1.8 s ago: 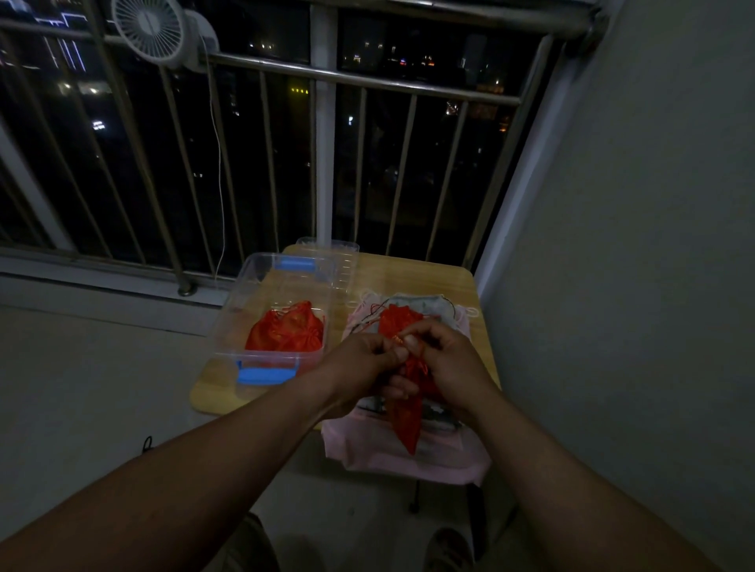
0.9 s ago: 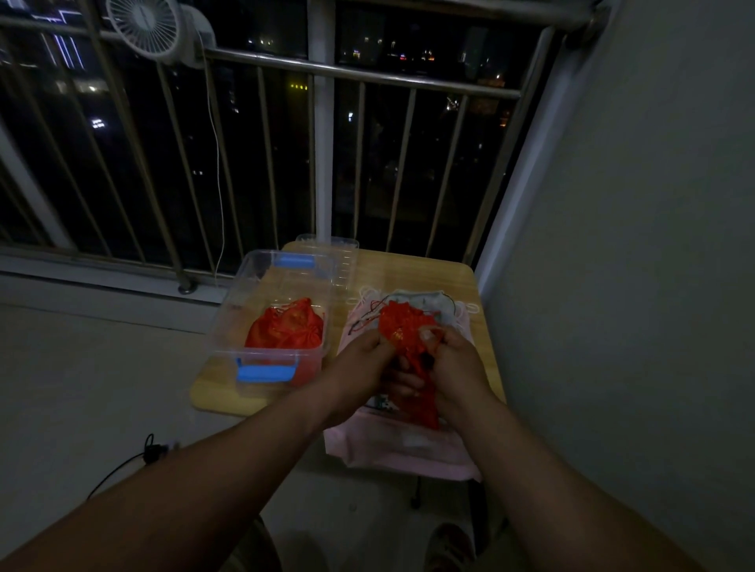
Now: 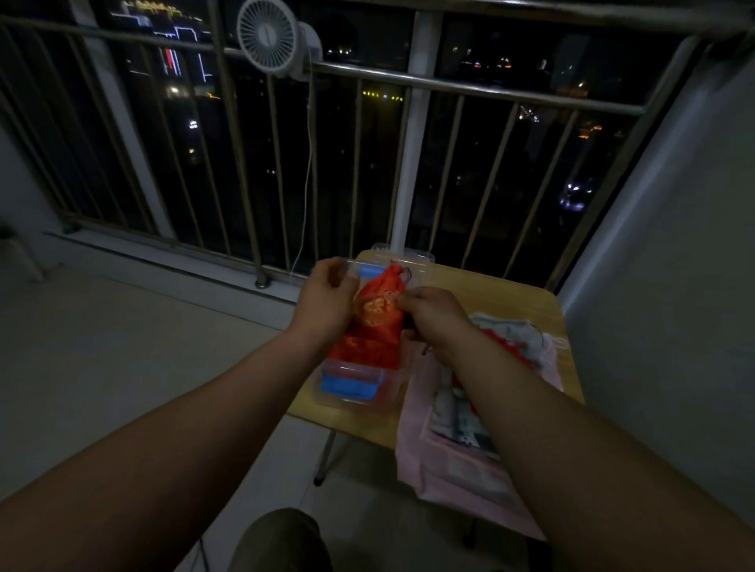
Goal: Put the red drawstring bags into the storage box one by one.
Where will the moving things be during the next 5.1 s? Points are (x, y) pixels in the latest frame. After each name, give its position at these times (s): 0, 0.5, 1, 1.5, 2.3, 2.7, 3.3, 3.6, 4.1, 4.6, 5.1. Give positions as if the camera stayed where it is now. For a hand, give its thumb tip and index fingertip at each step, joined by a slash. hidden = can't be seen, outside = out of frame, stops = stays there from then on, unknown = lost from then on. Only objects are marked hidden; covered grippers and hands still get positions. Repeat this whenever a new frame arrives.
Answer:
red drawstring bag with gold emblem: (376, 309) (367, 333) stops
red drawstring bag with gold emblem: hidden (507, 393) (513, 395) (514, 393) (512, 395) (511, 396) (537, 412) (501, 424) (512, 400) (508, 413) (490, 413)
left hand: (354, 268)/(341, 255) (437, 297)/(436, 291) (497, 370)/(492, 368) (500, 350)/(513, 358) (489, 344)/(509, 353) (457, 335)/(474, 343) (531, 336)/(544, 351) (518, 334)/(531, 351) (480, 346)/(493, 360) (477, 344)/(483, 361) (530, 338)/(533, 356)
right hand: (397, 299)/(393, 309) (520, 348)/(510, 366) (524, 385)/(516, 378) (521, 352)/(514, 349) (550, 351)/(527, 353) (572, 358)/(556, 364) (542, 323)/(518, 328) (522, 380)/(511, 380) (526, 372)/(510, 364) (528, 374)/(527, 367) (500, 383)/(493, 384)

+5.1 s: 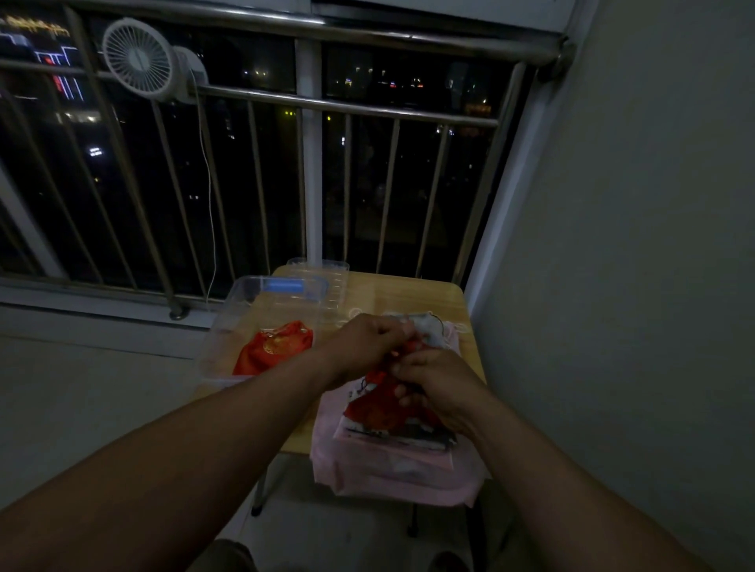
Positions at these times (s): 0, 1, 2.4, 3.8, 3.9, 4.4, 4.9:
red drawstring bag with gold emblem: (383, 399) (390, 393) (388, 395) (387, 412) (387, 416) (392, 409) (396, 398)
left hand: (410, 325)/(417, 341) (387, 370)/(386, 381) (385, 375)/(380, 382) (387, 367)/(384, 373) (386, 371)/(389, 371) (388, 364)/(389, 374) (385, 353)/(385, 365)
right hand: (393, 370)/(387, 372) (400, 365)/(396, 370) (393, 365)/(387, 364) (390, 359)/(382, 356) (388, 361)/(379, 358) (392, 352)/(384, 351) (413, 338)/(399, 334)

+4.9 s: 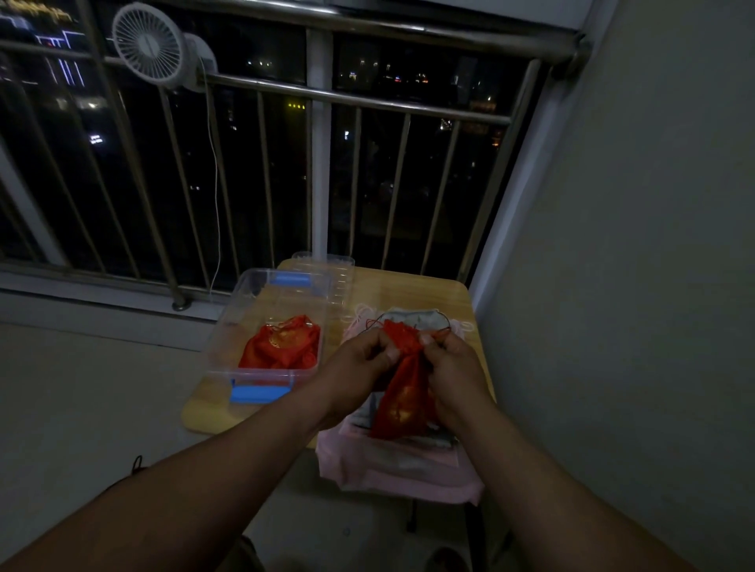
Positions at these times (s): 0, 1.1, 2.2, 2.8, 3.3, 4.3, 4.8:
red drawstring bag with gold emblem: (403, 395) (288, 321) (264, 363) stops
red drawstring bag with gold emblem: hidden (410, 343) (439, 389) (439, 377) (419, 370) (421, 369) (433, 379)
left hand: (395, 350)/(395, 362) (266, 304)/(265, 301) (399, 357)/(397, 353) (397, 346)/(389, 346) (402, 333)/(416, 339) (350, 325)/(374, 324) (431, 318)/(427, 334)
right hand: (423, 335)/(409, 331) (307, 308)/(303, 315) (445, 374)/(445, 379) (443, 358)/(445, 358) (426, 333)/(413, 333) (478, 342)/(459, 341) (436, 301)/(416, 296)

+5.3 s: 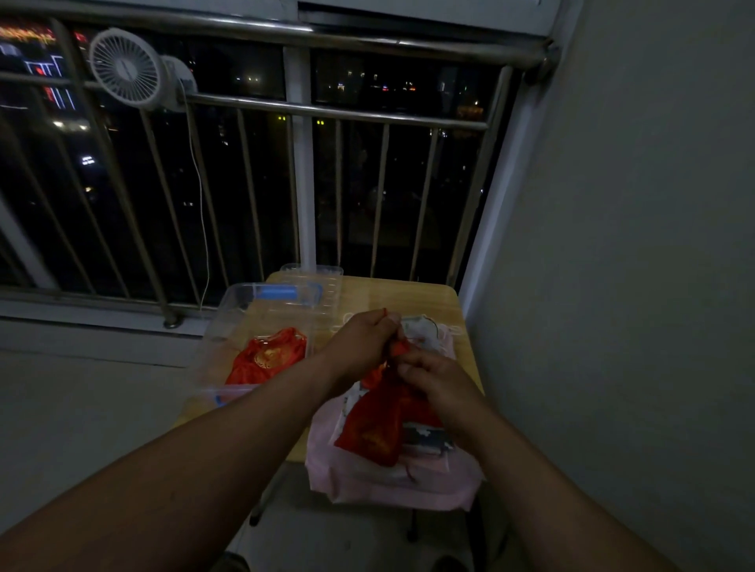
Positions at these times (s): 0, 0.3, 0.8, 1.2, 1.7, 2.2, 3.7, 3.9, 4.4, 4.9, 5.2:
red drawstring bag with gold emblem: (377, 419) (379, 396) (374, 384) (366, 406) (367, 379) (364, 404) (371, 409) (376, 397) (380, 377) (363, 411) (369, 423)
left hand: (396, 313)/(402, 339) (389, 309)/(397, 336) (373, 305)/(389, 325) (346, 305)/(362, 321) (352, 304)/(369, 319) (345, 313)/(363, 327) (394, 321)/(394, 344) (388, 322)/(390, 343) (352, 326)/(363, 353) (397, 321)/(406, 335) (391, 323)/(404, 332)
right hand: (403, 368)/(390, 365) (383, 389)/(381, 368) (357, 383)/(371, 362) (393, 391)/(385, 395) (354, 372)/(358, 363) (390, 380)/(382, 387) (376, 363)/(370, 365) (384, 362)/(377, 363) (394, 352)/(391, 354) (369, 387)/(365, 392) (372, 389)/(367, 395)

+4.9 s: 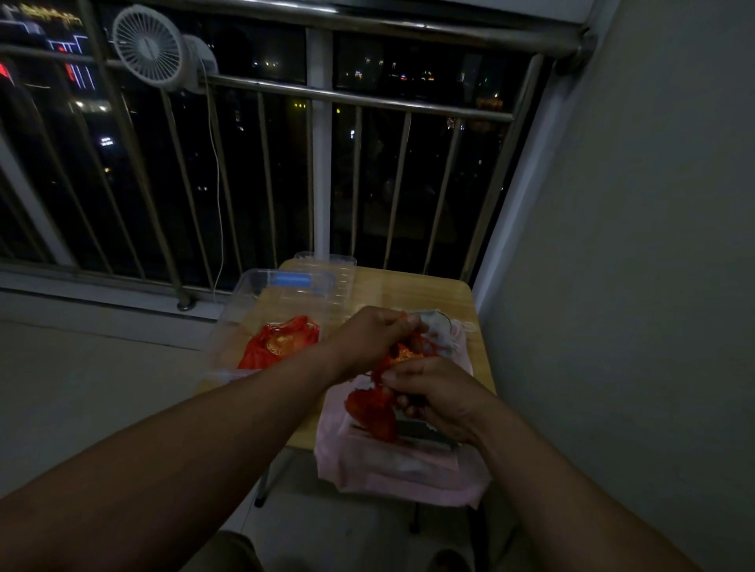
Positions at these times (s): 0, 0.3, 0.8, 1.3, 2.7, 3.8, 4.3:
red drawstring bag with gold emblem: (376, 403) (381, 415) (391, 395) (388, 386) (384, 401) (371, 418) (371, 412)
left hand: (414, 314)/(422, 329) (409, 316)/(420, 325) (387, 355)/(383, 370) (393, 354)/(390, 366) (389, 379)/(384, 379) (391, 366)/(396, 369) (388, 366)/(388, 374)
right hand: (383, 379)/(379, 384) (385, 382)/(381, 388) (398, 365)/(396, 370) (401, 356)/(396, 363) (395, 370)/(393, 373) (390, 364)/(384, 370) (389, 359)/(384, 365)

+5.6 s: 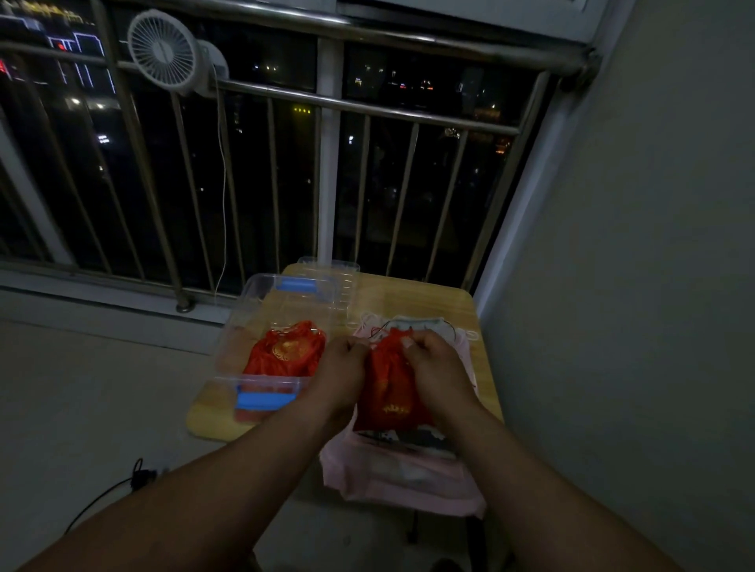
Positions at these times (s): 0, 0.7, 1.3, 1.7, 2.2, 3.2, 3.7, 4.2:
red drawstring bag with gold emblem: (390, 387) (296, 347) stops
red drawstring bag with gold emblem: hidden (415, 369) (415, 369) (414, 371) (416, 378) (401, 403) (395, 412) (413, 407)
left hand: (365, 345)/(382, 365) (277, 316)/(274, 306) (372, 339)/(376, 346) (392, 378)/(401, 379) (398, 372)/(412, 369) (384, 397)/(404, 363) (366, 364)/(391, 377) (382, 347)/(398, 363)
right hand: (404, 335)/(394, 339) (337, 324)/(348, 319) (436, 357)/(423, 368) (428, 375)/(420, 368) (426, 373)/(431, 366) (421, 362)/(404, 369) (420, 368)/(405, 366) (440, 355)/(425, 361)

